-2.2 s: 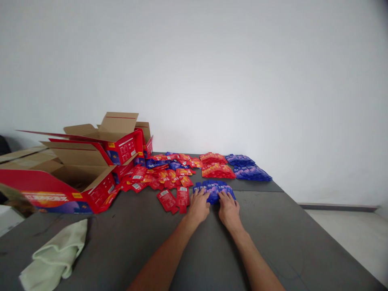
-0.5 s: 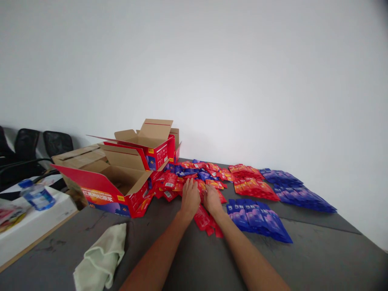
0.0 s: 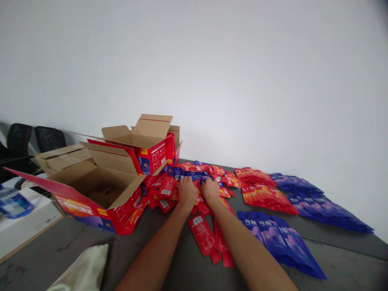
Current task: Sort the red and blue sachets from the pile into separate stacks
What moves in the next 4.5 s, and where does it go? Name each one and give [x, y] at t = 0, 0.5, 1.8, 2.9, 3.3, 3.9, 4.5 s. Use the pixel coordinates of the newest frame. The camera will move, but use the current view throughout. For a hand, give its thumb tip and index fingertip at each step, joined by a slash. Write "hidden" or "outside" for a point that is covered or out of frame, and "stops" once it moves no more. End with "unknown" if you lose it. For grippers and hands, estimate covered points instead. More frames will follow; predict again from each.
small bunch of blue sachets: hidden hidden [218, 234] [228, 244] [215, 248] [217, 276] [223, 257]
left hand: [191, 184]/[192, 179] [191, 189]/[195, 192] [223, 251]/[222, 248] [230, 265]/[219, 245] [218, 259]/[216, 254] [214, 247]/[209, 243] [222, 255]/[222, 254]
right hand: [205, 182]/[206, 180] [208, 185]/[206, 183] [228, 264]/[228, 238] [233, 273]/[230, 274] [228, 281]/[228, 263] outside outside/[225, 252]

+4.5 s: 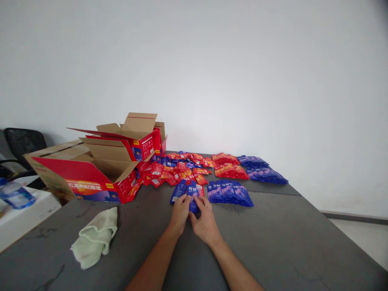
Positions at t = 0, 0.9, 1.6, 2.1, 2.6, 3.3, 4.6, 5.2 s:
row of overlapping blue sachets: [229, 192] [230, 190] [229, 191] [229, 191] [234, 190] [260, 192] [292, 191] [295, 192]
small bunch of blue sachets: [193, 198] [234, 187] hidden hidden hidden hidden hidden hidden
left hand: [193, 196]/[194, 198] [235, 195]/[237, 186] [233, 207]/[232, 188] [232, 204]/[234, 189] [237, 203]/[239, 189] [265, 205]/[265, 192] [298, 205]/[292, 189] [266, 201]/[260, 187]
right hand: [193, 213]/[195, 195] [239, 197]/[234, 186] [239, 206]/[238, 188] [239, 203]/[239, 190] [244, 203]/[244, 188] [269, 205]/[269, 191] [300, 203]/[299, 191] [277, 201]/[275, 187]

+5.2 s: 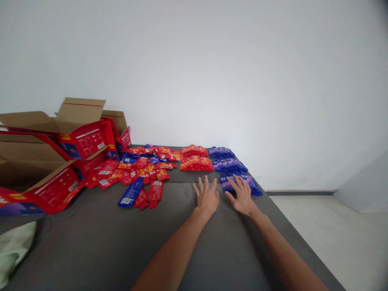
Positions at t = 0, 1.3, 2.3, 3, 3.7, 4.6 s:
row of overlapping blue sachets: [240, 184] [228, 187] stops
red sachet: [155, 192] [161, 194] [161, 200] [151, 203] [146, 215] [172, 200]
left hand: [218, 193]/[215, 179] [153, 206]/[160, 197] [152, 217]/[156, 209] [145, 195]/[149, 195] [144, 194]/[143, 202] [149, 207]/[148, 201]
right hand: [228, 192]/[228, 179] [162, 215]/[154, 195] [159, 197]/[160, 197] [151, 211]/[154, 214] [147, 210]/[150, 217] [176, 197]/[180, 191]

